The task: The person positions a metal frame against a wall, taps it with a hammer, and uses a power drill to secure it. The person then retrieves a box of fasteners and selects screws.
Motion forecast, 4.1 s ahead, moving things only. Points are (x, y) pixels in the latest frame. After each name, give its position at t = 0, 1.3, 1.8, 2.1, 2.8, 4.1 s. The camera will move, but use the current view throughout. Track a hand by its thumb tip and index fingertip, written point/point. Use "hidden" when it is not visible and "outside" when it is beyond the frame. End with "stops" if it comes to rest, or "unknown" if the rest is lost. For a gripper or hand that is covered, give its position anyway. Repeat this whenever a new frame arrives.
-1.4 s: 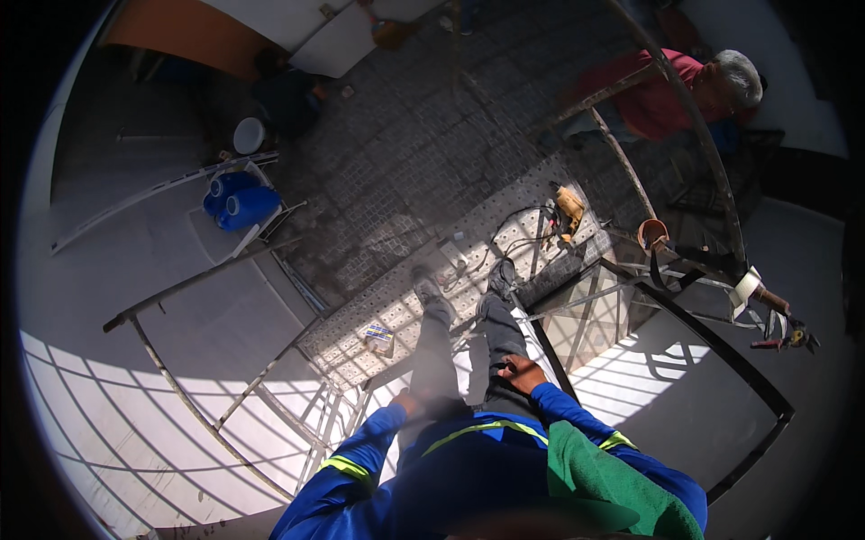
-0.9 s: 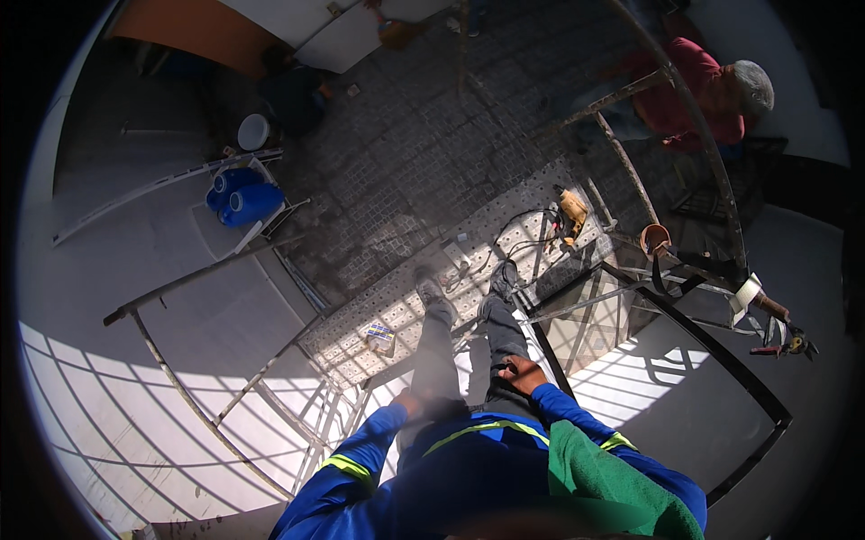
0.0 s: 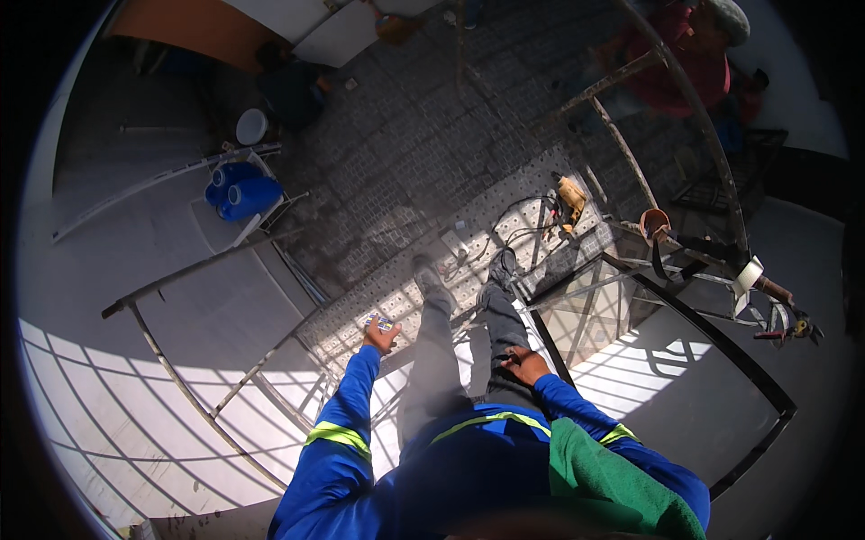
left hand: (400, 324)/(376, 313) (403, 192)/(393, 189) (489, 246)/(488, 227) (386, 269)/(377, 260) (431, 342)/(428, 301) (394, 326)/(386, 313)
right hand: (502, 364)/(507, 352) (541, 418)/(551, 411) (538, 416)/(546, 411) (533, 414)/(541, 406) (657, 294)/(679, 270) unknown

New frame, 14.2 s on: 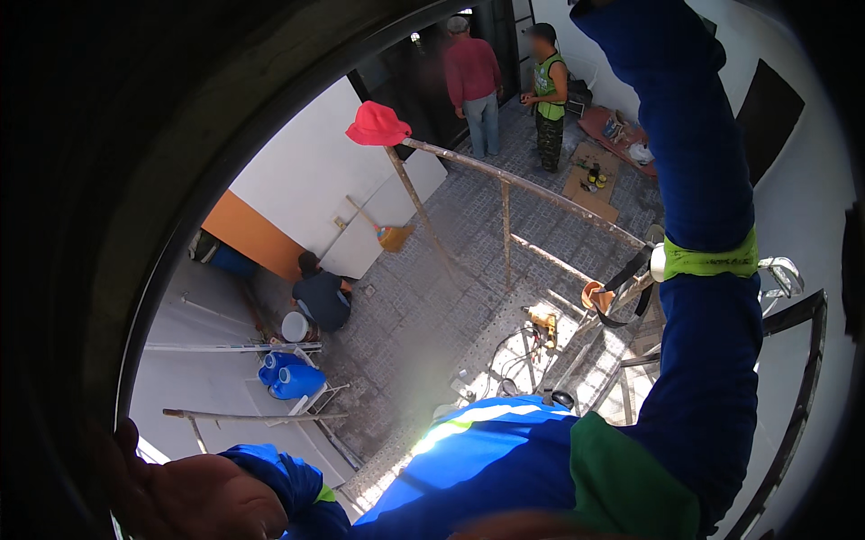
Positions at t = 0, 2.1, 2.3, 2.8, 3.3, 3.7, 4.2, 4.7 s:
orange pipe holster with black strap: (596, 296) (596, 296) (596, 296) (596, 296) (596, 296) (596, 296) (593, 286) (596, 270)
left hand: (211, 526)/(107, 462) outside (437, 325)/(432, 299) (350, 436)/(350, 425) (350, 405)/(350, 403) (382, 429)/(378, 426) (398, 413)/(394, 410) (397, 410)/(393, 409)
right hand: outside (553, 406)/(555, 408) (560, 363)/(561, 364) (555, 407)/(554, 410) (544, 383)/(543, 383) (615, 280)/(633, 291) (620, 280)/(618, 287) (650, 244)/(642, 254)

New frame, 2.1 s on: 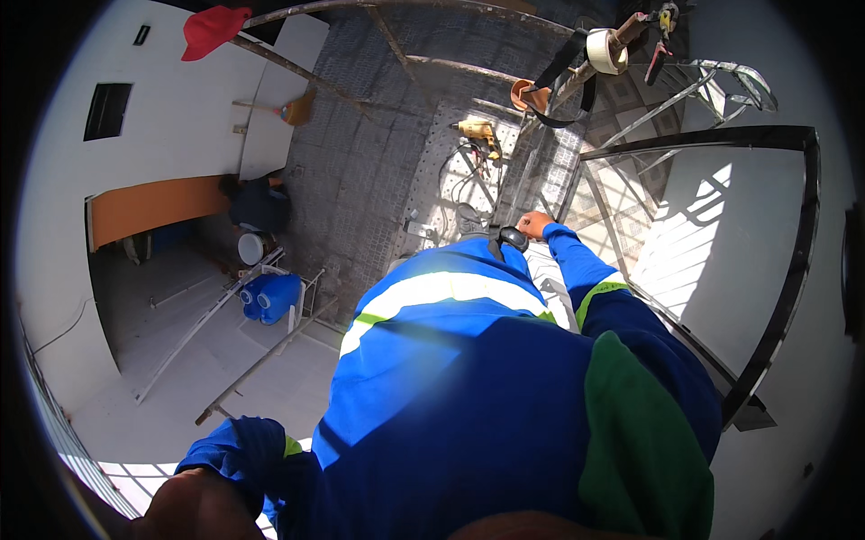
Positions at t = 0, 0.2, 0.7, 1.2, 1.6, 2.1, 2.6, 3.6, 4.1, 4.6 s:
orange pipe holster with black strap: (530, 96) (530, 96) (530, 96) (530, 96) (530, 96) (522, 85) (520, 66) (534, 68) (535, 65) (538, 57)
right hand: (516, 228)/(519, 229) (507, 180)/(509, 179) (518, 229)/(518, 232) (497, 205)/(497, 205) (548, 75)/(573, 84) (552, 74)/(553, 82) (581, 31)/(574, 43) (557, 17)/(568, 19) (541, 9)/(551, 16) outside/(558, 6)

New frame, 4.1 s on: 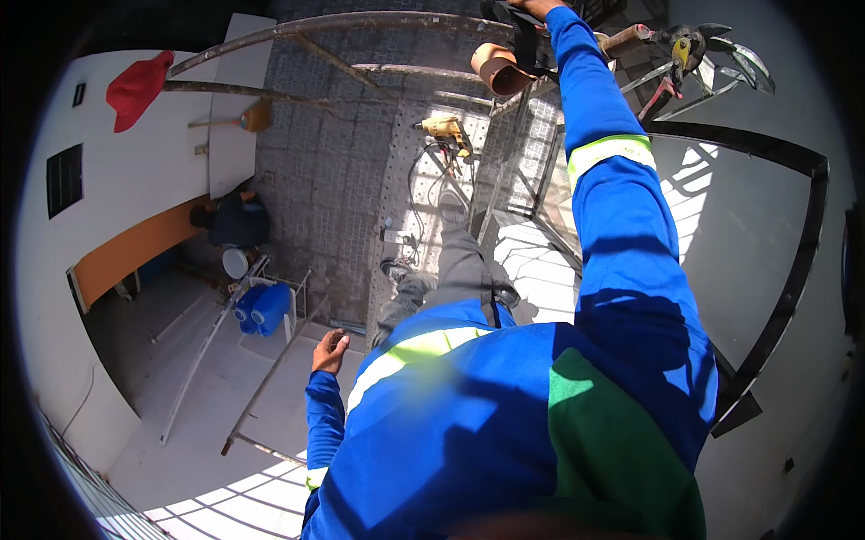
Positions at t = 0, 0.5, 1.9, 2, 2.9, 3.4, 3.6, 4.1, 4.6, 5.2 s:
small cardboard fastener box: hidden hidden (395, 337) (395, 337) (395, 337) (395, 337) (398, 336) (352, 341) (310, 313) (307, 315)
translucent plastic bag: hidden hidden hidden hidden hidden (427, 330) (427, 328) (393, 323) (359, 298) (330, 315)
left hand: (346, 338)/(343, 334) (353, 345)/(350, 340) (365, 347)/(360, 343) (369, 350)/(364, 345) (412, 363)/(414, 361) (434, 337)/(435, 342) (429, 328)/(430, 332) (395, 330)/(391, 329) (351, 308)/(345, 302) (317, 322)/(312, 312)
right hand: outside/(516, 3) outside (499, 65)/(506, 68) (501, 64)/(509, 70) (436, 264)/(432, 257) (396, 300)/(394, 295) (390, 305)/(388, 301) (387, 315)/(388, 305) (357, 280)/(363, 264) (337, 282)/(327, 265)

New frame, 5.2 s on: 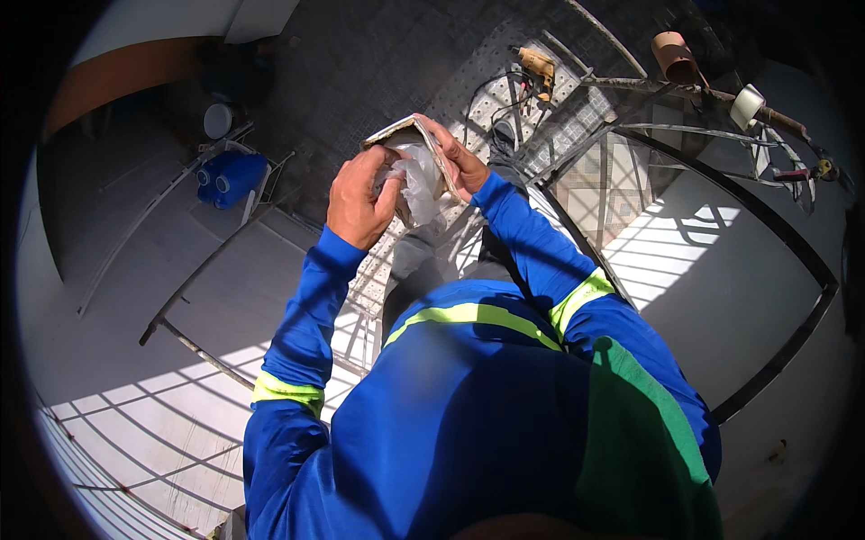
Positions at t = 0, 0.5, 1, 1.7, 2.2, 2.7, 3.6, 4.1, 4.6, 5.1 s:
small cardboard fastener box: (408, 162) (404, 167) (379, 177) (378, 167) (374, 173) (380, 180) (373, 166) (374, 157) (365, 153) (369, 151)
translucent plastic bag: (416, 181) (385, 213) (398, 211) (365, 195) (367, 194) (387, 205) (364, 211) (378, 198) (379, 208) (372, 198)
left hand: (396, 182)/(396, 165) (328, 224)/(338, 191) (370, 202)/(375, 171) (347, 168)/(337, 152) (345, 166)/(342, 161) (368, 179)/(354, 161) (324, 181)/(314, 169) (339, 188)/(324, 155) (345, 170)/(322, 173) (340, 163)/(324, 141)
right hand: (450, 141)/(414, 121) (447, 146)/(399, 129) (414, 155)/(383, 151) (413, 150)/(377, 150) (408, 150)/(377, 152) (410, 164)/(377, 153) (404, 153)/(374, 141) (406, 137)/(364, 144) stops

